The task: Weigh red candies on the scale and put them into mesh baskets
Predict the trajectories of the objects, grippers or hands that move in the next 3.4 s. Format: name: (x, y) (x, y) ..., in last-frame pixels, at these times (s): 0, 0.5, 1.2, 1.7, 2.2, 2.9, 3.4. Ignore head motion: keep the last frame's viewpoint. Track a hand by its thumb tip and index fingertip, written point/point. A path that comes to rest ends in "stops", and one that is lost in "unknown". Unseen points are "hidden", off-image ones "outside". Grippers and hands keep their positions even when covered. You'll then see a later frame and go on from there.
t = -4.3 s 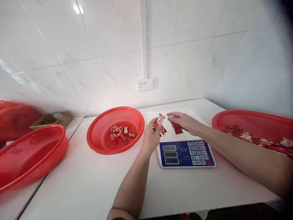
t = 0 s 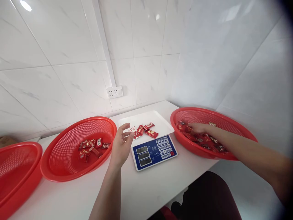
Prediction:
red packet with gold character: hidden hidden (185, 110) (141, 132) (144, 125) (145, 135) (145, 135)
left hand: (134, 132)/(129, 125) (135, 133)/(134, 128) (137, 133)/(136, 128) (140, 133)/(138, 125) (131, 131)/(130, 125) (127, 130)/(128, 126) (133, 133)/(130, 124)

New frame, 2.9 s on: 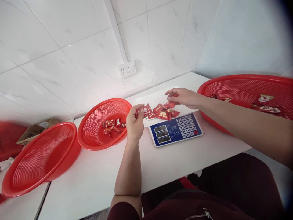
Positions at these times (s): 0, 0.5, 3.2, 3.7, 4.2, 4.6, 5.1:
small red and white candy: (146, 111) (146, 111) (160, 103) (160, 103) (160, 103) (160, 103) hidden
left hand: (143, 109)/(144, 105) (149, 111)/(145, 102) (152, 111)/(150, 107) (158, 116)/(158, 111) (152, 111)/(150, 107) (150, 111)/(148, 106) (153, 112)/(151, 107)

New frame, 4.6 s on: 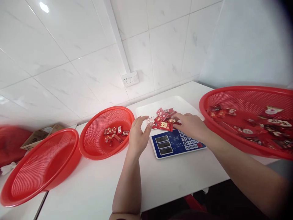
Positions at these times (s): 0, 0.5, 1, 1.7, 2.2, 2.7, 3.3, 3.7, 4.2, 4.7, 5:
red packet with white label: hidden (162, 112) (162, 112) (162, 112) (162, 112) (162, 112) (167, 110) (162, 103) (160, 143) (174, 169) (178, 175)
red packet with gold print: (174, 121) (174, 122) (180, 120) (184, 172) (186, 171) (186, 172) (185, 173) (184, 172) (185, 172) (189, 167) (180, 127)
red packet with gold character: (165, 126) (165, 126) (165, 126) (165, 126) (172, 121) (169, 123) stops
left hand: (151, 122)/(149, 117) (153, 124)/(152, 118) (154, 124)/(152, 118) (156, 129)/(163, 127) (174, 125)/(174, 123) (162, 115)/(161, 111) (167, 111)/(169, 109) (160, 104)/(162, 99) (162, 139)/(163, 140) (180, 170)/(177, 167) (181, 180)/(178, 175)
right hand: (174, 123)/(173, 119) (179, 121)/(179, 118) (183, 122)/(185, 119) (190, 174)/(192, 177) (192, 174)/(193, 177) (192, 174)/(193, 177) (192, 175)/(190, 177) (192, 175)/(191, 177) (193, 175)/(192, 176) (197, 170)/(195, 170) (185, 130)/(183, 130)

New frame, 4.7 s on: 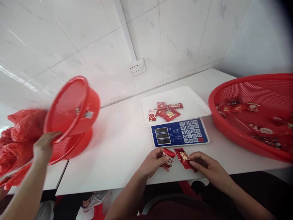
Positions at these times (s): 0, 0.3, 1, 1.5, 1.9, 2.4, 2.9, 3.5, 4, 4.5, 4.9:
red packet with white label: (168, 157) (171, 162) (176, 161) (174, 162) (178, 160) (177, 161) (177, 161) stops
red packet with gold print: (184, 158) (180, 120) (153, 114) (153, 114) (153, 114) (153, 114) hidden hidden hidden hidden hidden
long red candy bar: (175, 106) (175, 106) (175, 106) (175, 106) (175, 106) (175, 106) (175, 106) (175, 106) (175, 106) (176, 100) (134, 94)
left hand: (171, 158)/(171, 156) (171, 166)/(171, 162) (176, 165)/(174, 160) (178, 166)/(177, 161) (139, 139)/(139, 133) (138, 122)/(133, 115) (152, 116)/(159, 111) (122, 113)/(122, 107) (181, 112)/(177, 102) (176, 103)/(171, 102) (136, 98)/(132, 98)
right hand: (189, 160)/(189, 161) (181, 123)/(182, 122) (175, 161)/(181, 167) (175, 159)/(184, 169) (180, 155)/(187, 165) (180, 157)/(188, 166) (181, 159)/(189, 168) stops

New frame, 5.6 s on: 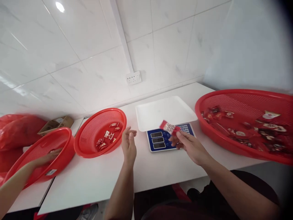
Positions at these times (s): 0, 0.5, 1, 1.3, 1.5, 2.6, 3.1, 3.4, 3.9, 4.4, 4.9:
red packet with white label: (169, 128) (154, 107) stops
large plain red packet: hidden hidden hidden (217, 118) (224, 108) (167, 116) stops
small orange-red candy: hidden hidden hidden hidden hidden hidden hidden hidden hidden (216, 90) (153, 113)
square red and gold candy: hidden hidden hidden hidden hidden hidden hidden hidden hidden (226, 92) (163, 107)
left hand: (131, 133)/(131, 127) (155, 144)/(158, 143) (158, 144)/(159, 144) (157, 143)/(158, 144) (156, 143)/(158, 144) (156, 143)/(157, 144) (157, 143)/(157, 144) (156, 143)/(157, 144) (157, 143)/(157, 144) (157, 145)/(160, 146) (155, 145)/(158, 146)
right hand: (176, 134)/(170, 139) (233, 132)/(226, 119) (229, 121)/(229, 119) (221, 129)/(215, 117) (217, 112)/(222, 105) unknown

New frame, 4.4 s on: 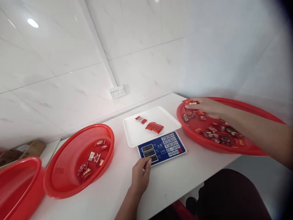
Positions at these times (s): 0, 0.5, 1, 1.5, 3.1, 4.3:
large plain red packet: (154, 127) (154, 127) (154, 127) (145, 123) (148, 122) (148, 122)
small orange-red candy: (186, 101) (139, 127) (136, 129) stops
square red and gold candy: (193, 103) (147, 120) (155, 126) (148, 127) (139, 137) (139, 137)
dark red candy: hidden hidden hidden hidden (154, 145) (149, 132)
left hand: (147, 162)/(150, 162) (145, 163)/(149, 162) (147, 165)/(151, 164) (146, 165)/(149, 164) (151, 155)/(144, 147) (153, 163)/(154, 162)
right hand: (184, 108)/(183, 107) (143, 125)/(140, 119) (155, 132)/(151, 128) (143, 125)/(145, 123) (156, 144)/(153, 139) unknown

